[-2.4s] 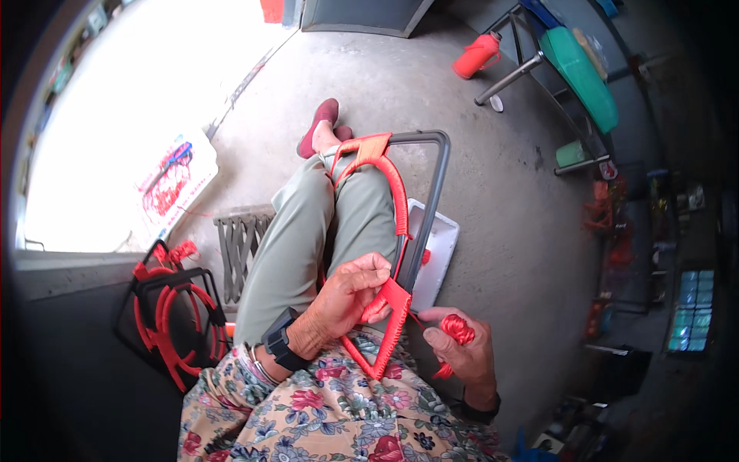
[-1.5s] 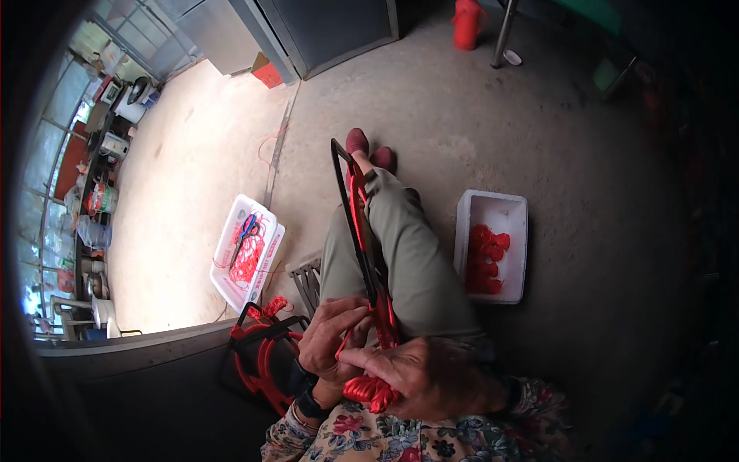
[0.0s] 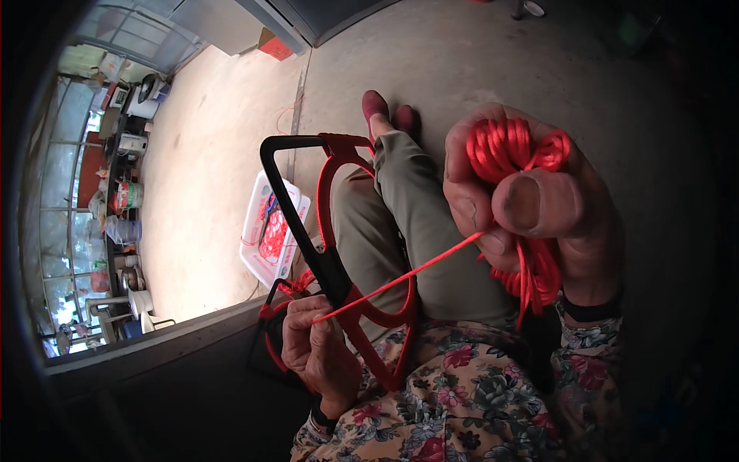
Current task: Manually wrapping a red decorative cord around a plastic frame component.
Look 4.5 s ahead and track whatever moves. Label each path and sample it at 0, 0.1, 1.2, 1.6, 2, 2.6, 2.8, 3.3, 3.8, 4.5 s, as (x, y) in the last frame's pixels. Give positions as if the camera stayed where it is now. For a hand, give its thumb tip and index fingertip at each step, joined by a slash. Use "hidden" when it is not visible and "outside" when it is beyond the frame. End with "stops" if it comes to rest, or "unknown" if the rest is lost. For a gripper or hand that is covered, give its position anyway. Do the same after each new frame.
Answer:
black frame partly wrapped in red cord: (344, 254) (338, 252) (349, 258) (347, 263) (337, 269) (351, 260) (341, 258) (382, 237) (381, 244) (343, 283)
bundle of red cord: (522, 191) (494, 179) (527, 242) (532, 259) (578, 211) (491, 266) (431, 315) (380, 255) (360, 247) (504, 307)
left hand: (321, 317)/(325, 318) (314, 315)/(319, 317) (328, 308)/(328, 310) (334, 308)/(335, 308) (325, 307)/(326, 307) (293, 287)/(307, 284) (287, 270)/(310, 276) (313, 266)/(327, 266) (350, 255)/(350, 258) (324, 284)/(334, 284)
right hand: (518, 196)/(459, 164) (476, 149)/(436, 148) (513, 266)/(515, 228) (547, 252)/(522, 213) (605, 191)/(600, 198) (483, 301)/(462, 280) (428, 343)/(410, 332) (373, 275)/(371, 254) (374, 266)/(355, 224) (552, 341)/(523, 306)

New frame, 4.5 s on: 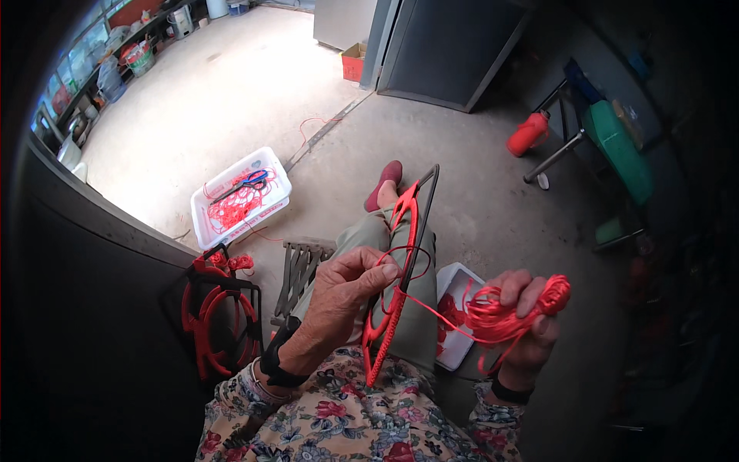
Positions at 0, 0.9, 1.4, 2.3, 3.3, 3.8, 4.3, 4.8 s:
black frame partly wrapped in red cord: (402, 273) (427, 269) (431, 273) (436, 280) (455, 285) (454, 283) (455, 284) (436, 274)
bundle of red cord: (517, 308) (461, 322) (485, 336) (469, 362) (501, 340) (488, 344) (504, 340) (473, 274)
left hand: (388, 266)/(388, 271) (418, 286)/(434, 287) (422, 295)/(422, 304) (436, 317)/(441, 319) (466, 322)/(459, 325) (448, 312)/(452, 323) (447, 312)/(453, 321) (438, 266)/(434, 234)
right hand: (541, 322)/(523, 312) (435, 323)/(438, 309) (461, 347)/(468, 352) (444, 365)/(454, 371) (489, 331)/(486, 328) (470, 333)/(468, 339) (496, 331)/(496, 326) (474, 284)/(482, 253)

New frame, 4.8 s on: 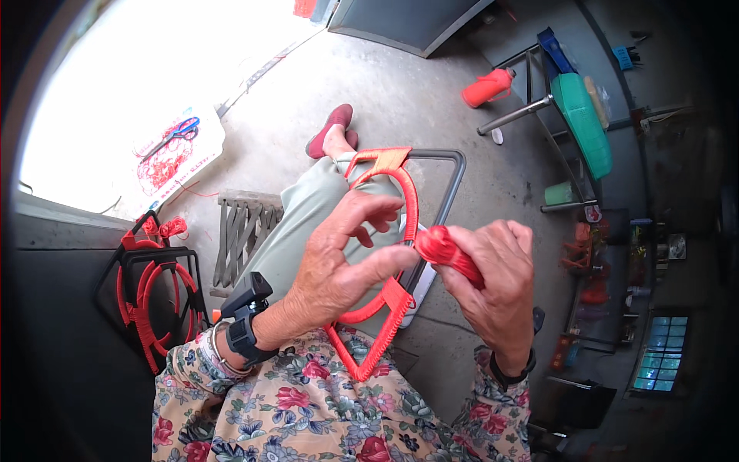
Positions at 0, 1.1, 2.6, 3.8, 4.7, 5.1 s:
bundle of red cord: (448, 254) (370, 246) (489, 328) (488, 400) (345, 410) (369, 441)
left hand: (407, 245)/(401, 202) (363, 258)/(373, 242) (399, 282)/(404, 265) (400, 283)/(409, 280) (397, 287)/(410, 282) (377, 271)/(389, 276)
right hand: (448, 265)/(461, 232) (415, 286)/(411, 274) (528, 364)/(528, 316) (460, 420)/(468, 411) (317, 442)/(336, 427) outside/(361, 449)

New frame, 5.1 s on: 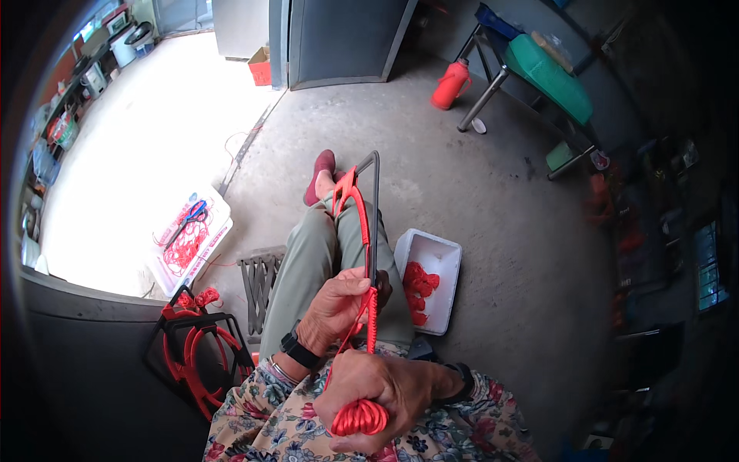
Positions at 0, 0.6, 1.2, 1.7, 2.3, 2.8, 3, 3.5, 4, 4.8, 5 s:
black frame partly wrapped in red cord: (367, 254) (365, 259) (358, 254) (355, 257) (355, 257) (359, 254) (369, 254) (369, 246) (383, 247) (389, 248) (389, 249)
bundle of red cord: (359, 417) (489, 287) (353, 263) (345, 256) (357, 272) (406, 276) (426, 265) (436, 277) (465, 316) (429, 278) (437, 281)
left hand: (365, 278)/(380, 280) (364, 288)/(363, 288) (353, 267)/(350, 271) (343, 273)/(337, 277) (341, 262)/(352, 264) (329, 252)/(340, 255) (346, 253)/(356, 257) (339, 234)/(354, 246) (364, 253)/(383, 263) (374, 261)/(389, 279) (370, 262)/(400, 268)
right hand: (334, 446)/(354, 426) (444, 323)/(458, 275) (350, 274)/(351, 256) (375, 268)/(372, 236) (375, 283)/(375, 258) (421, 289)/(406, 259) (471, 249)/(450, 245) (439, 269)/(435, 245) (471, 311)/(457, 304) (405, 287)/(403, 274) (412, 284)/(415, 277)

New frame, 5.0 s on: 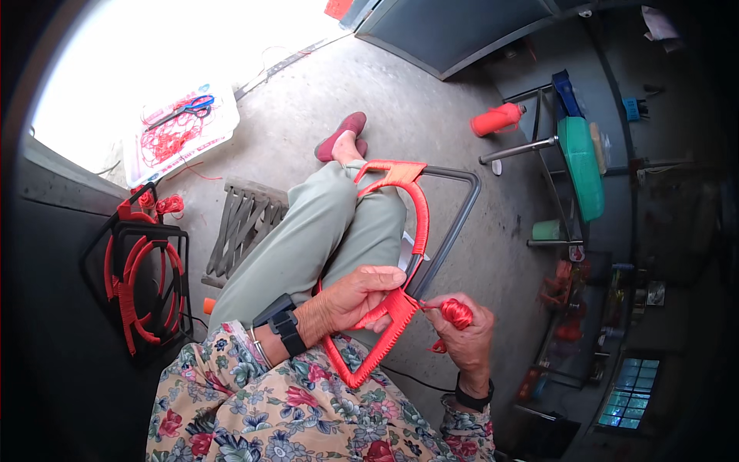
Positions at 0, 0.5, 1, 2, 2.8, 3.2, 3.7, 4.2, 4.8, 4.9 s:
black frame partly wrapped in red cord: (404, 256) (406, 257) (406, 258) (409, 263) (418, 268) (429, 273) (426, 284) (429, 289) stops
bundle of red cord: (454, 318) (446, 328) (463, 373) (420, 383) (418, 377) (436, 368) (565, 406) (553, 354) (569, 269) (574, 267)
left hand: (398, 270)/(421, 287) (400, 271)/(412, 288) (399, 272)/(420, 289) (400, 292)/(400, 298) (398, 297)/(407, 306) (391, 302)/(395, 307) (386, 297)/(387, 301) (352, 241)/(363, 235) (565, 327)/(572, 242) (574, 312)/(577, 233)
right hand: (429, 310)/(434, 304) (420, 325)/(429, 322) (442, 381)/(449, 385) (393, 385)/(407, 387) (389, 381)/(395, 377) (412, 373)/(420, 370) (581, 459)/(595, 414) (571, 338)/(559, 331) (534, 276)/(608, 218) (528, 277)/(613, 224)

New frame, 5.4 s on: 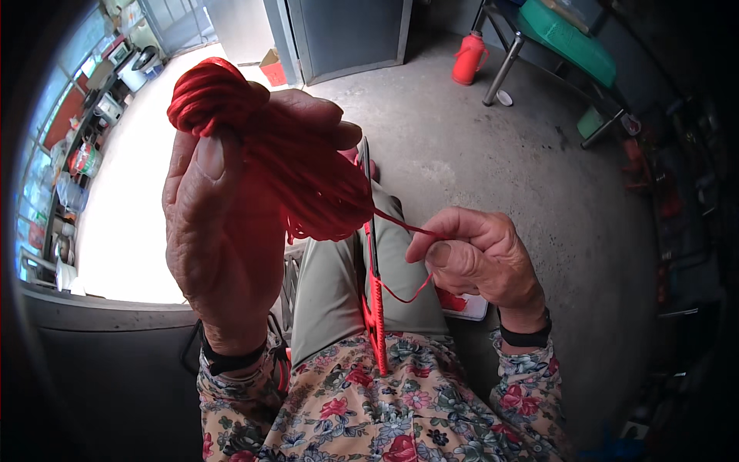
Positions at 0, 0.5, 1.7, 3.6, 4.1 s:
black frame partly wrapped in red cord: (373, 261) (373, 261) (373, 261) (366, 245) (368, 247)
bundle of red cord: (271, 150) (473, 211) (383, 205) (588, 239) (530, 286)
left hand: (164, 180)/(261, 73) (466, 283)/(477, 159) (332, 246)/(306, 209) (369, 247)/(389, 245) (380, 256)/(393, 251)
right hand: (435, 247)/(409, 246) (423, 303)/(415, 191) (390, 225)/(395, 196) (608, 237)/(587, 234) (500, 292)/(520, 289)

